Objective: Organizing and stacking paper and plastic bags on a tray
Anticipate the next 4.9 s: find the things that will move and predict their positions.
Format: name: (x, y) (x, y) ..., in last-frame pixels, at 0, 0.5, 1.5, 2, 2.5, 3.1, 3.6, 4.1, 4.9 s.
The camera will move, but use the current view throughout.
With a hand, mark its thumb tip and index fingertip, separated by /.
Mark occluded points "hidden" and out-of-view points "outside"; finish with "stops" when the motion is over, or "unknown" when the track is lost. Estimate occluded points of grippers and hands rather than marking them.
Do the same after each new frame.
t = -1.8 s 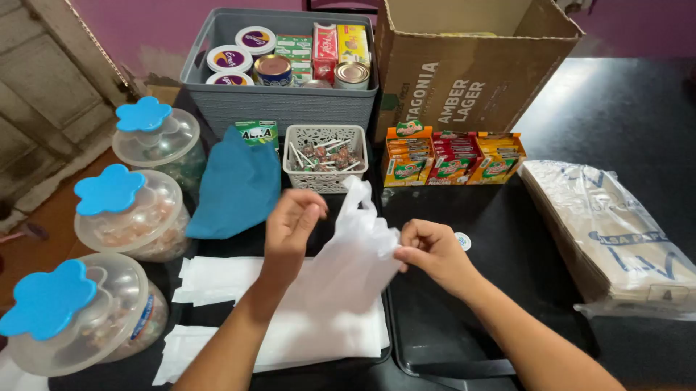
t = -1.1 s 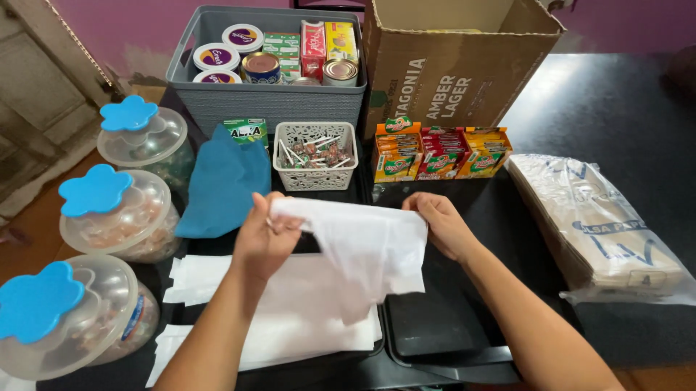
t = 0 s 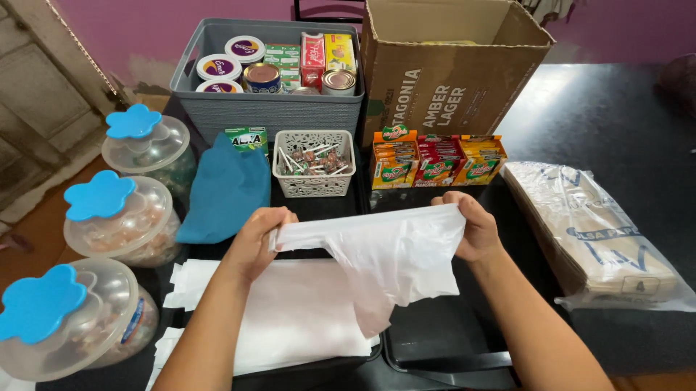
white plastic bag: (389, 255) (362, 214) (361, 237) (365, 244) (365, 265) (359, 238) (374, 228) (370, 230) (365, 232)
left hand: (283, 216)/(281, 243) (345, 243)/(300, 185) (330, 224)/(323, 186) (282, 221)/(289, 225) (268, 222)/(260, 236) (260, 209)/(252, 230) (303, 221)/(299, 210) (298, 242)/(283, 259) (255, 230)/(234, 263)
right hand: (461, 196)/(458, 218) (424, 199)/(417, 211) (397, 232)/(404, 236) (452, 185)/(424, 210) (436, 201)/(422, 229) (415, 210)/(426, 176) (433, 188)/(440, 188) (432, 199)/(433, 200) (412, 238)/(411, 191)

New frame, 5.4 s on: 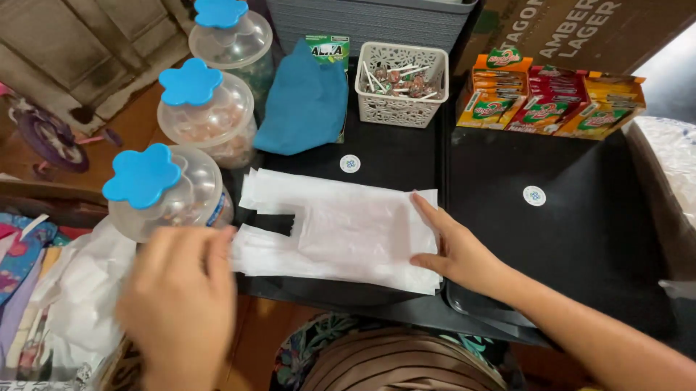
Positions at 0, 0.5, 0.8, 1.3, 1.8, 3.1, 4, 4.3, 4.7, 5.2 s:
white plastic bag: (346, 230) (332, 233) (340, 233) (347, 231) (343, 234) hidden hidden hidden hidden hidden
stack of white plastic bags: (337, 241) (337, 241) (337, 241) (337, 241) (337, 241) (355, 183) (393, 141) (391, 144) (388, 149) (374, 145)
left hand: (224, 229)/(216, 244) (398, 254)/(397, 210) (362, 257)/(368, 213) (343, 245)/(341, 204) (319, 227)/(306, 187) (287, 179)/(280, 179) (385, 145)/(339, 77) (393, 175)/(358, 109) (372, 149)/(293, 61) (370, 112)/(326, 68)
right hand: (413, 263)/(417, 194) (402, 267)/(409, 199) (399, 266)/(407, 200) (341, 277)/(322, 226) (387, 289)/(372, 225) (396, 191)/(393, 186) (418, 144)/(428, 122) (428, 146)/(446, 113) (424, 128)/(442, 83) (415, 92)/(410, 72)

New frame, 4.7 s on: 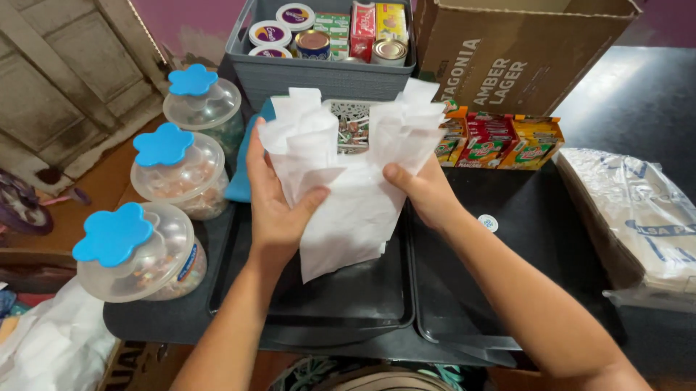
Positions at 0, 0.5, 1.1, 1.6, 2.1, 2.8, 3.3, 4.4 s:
stack of white plastic bags: (350, 190) (337, 187) (332, 268) (326, 273) (318, 275) stops
left hand: (333, 191)/(259, 123) (329, 160)/(289, 125) (273, 313)/(279, 312) (299, 319)/(289, 278) (301, 261)/(305, 223) (255, 234)/(269, 216) (357, 295)/(355, 242) (292, 265)/(266, 225)
right hand: (380, 169)/(393, 130) (366, 141)/(363, 124) (378, 253)/(354, 239) (372, 268)/(353, 222) (352, 295)/(342, 239) (350, 281)/(355, 221) (341, 299)/(343, 248) (360, 321)/(347, 259)

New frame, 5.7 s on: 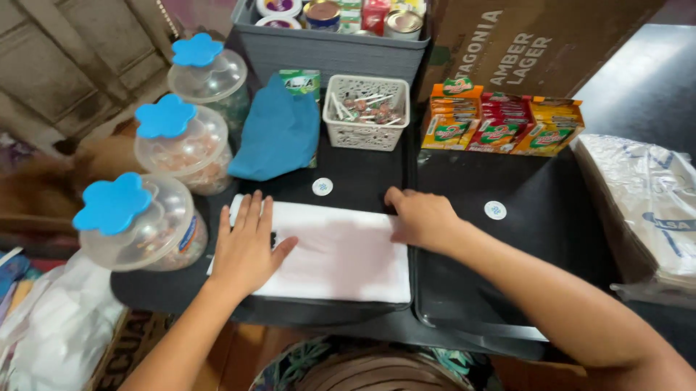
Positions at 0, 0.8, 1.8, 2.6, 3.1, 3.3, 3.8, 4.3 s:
clear printed plastic wrapper: (642, 215) (648, 215) (599, 132) (426, 233) (427, 238) (428, 240) (453, 222) (451, 232)
stack of brown paper bags: (638, 215) (641, 215) (596, 138) (435, 234) (436, 237) (436, 241) (465, 224) (461, 228)
left hand: (295, 239)/(268, 200) (289, 236)/(267, 192) (290, 237)/(266, 189) (330, 237)/(354, 202) (332, 234)/(337, 210) (328, 226)/(345, 206) (316, 216)/(313, 163) (332, 225)/(347, 203)
right hand: (393, 240)/(392, 204) outside (602, 250)/(629, 195) (432, 298)/(435, 254) (501, 236)/(502, 214) (507, 240)/(491, 232) (571, 240)/(552, 192) (573, 234)/(556, 180)

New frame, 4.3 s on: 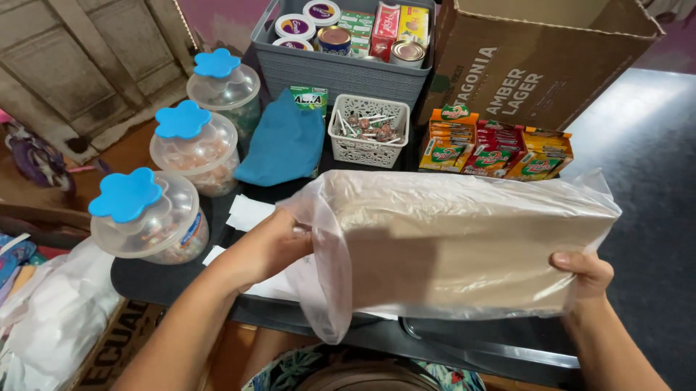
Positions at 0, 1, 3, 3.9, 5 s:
clear printed plastic wrapper: (446, 248) (430, 240) (678, 256) stops
stack of brown paper bags: (457, 248) (431, 240) (290, 204) (380, 195) (505, 250)
left hand: (335, 233)/(350, 213) (366, 255)/(347, 228) (226, 268)/(252, 282) (313, 235)/(332, 218) (486, 312)/(484, 267)
right hand: (561, 259)/(547, 207) (524, 236)/(502, 209) outside/(677, 315) (428, 226)/(421, 196) (517, 239)/(518, 239)

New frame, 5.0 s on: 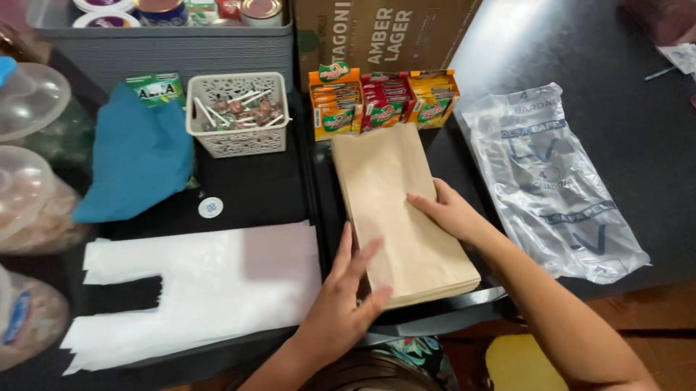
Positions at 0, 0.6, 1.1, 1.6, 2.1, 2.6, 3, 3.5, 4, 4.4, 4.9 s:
brown paper bag: hidden hidden (380, 223) (252, 239) (263, 240) (263, 240) (263, 240) hidden hidden hidden hidden
brown paper bag: hidden hidden hidden hidden hidden (387, 208) (330, 187) (264, 235) stops
left hand: (387, 289)/(379, 240) (406, 303)/(380, 290) (365, 279)/(374, 270) (198, 333)/(246, 307) (203, 342)/(240, 312) (238, 323)/(238, 271) (236, 327)/(233, 277) (238, 310)/(224, 260) (240, 317)/(236, 274) stops
right hand: (411, 197)/(414, 193) (435, 171)/(427, 164) (438, 173)/(429, 167) (434, 181)/(426, 172) (432, 287)/(405, 235) (413, 281)/(394, 272) (364, 282)/(332, 255) (258, 317)/(247, 289) (408, 315)/(393, 265) (418, 305)/(402, 272) (414, 278)/(414, 278)

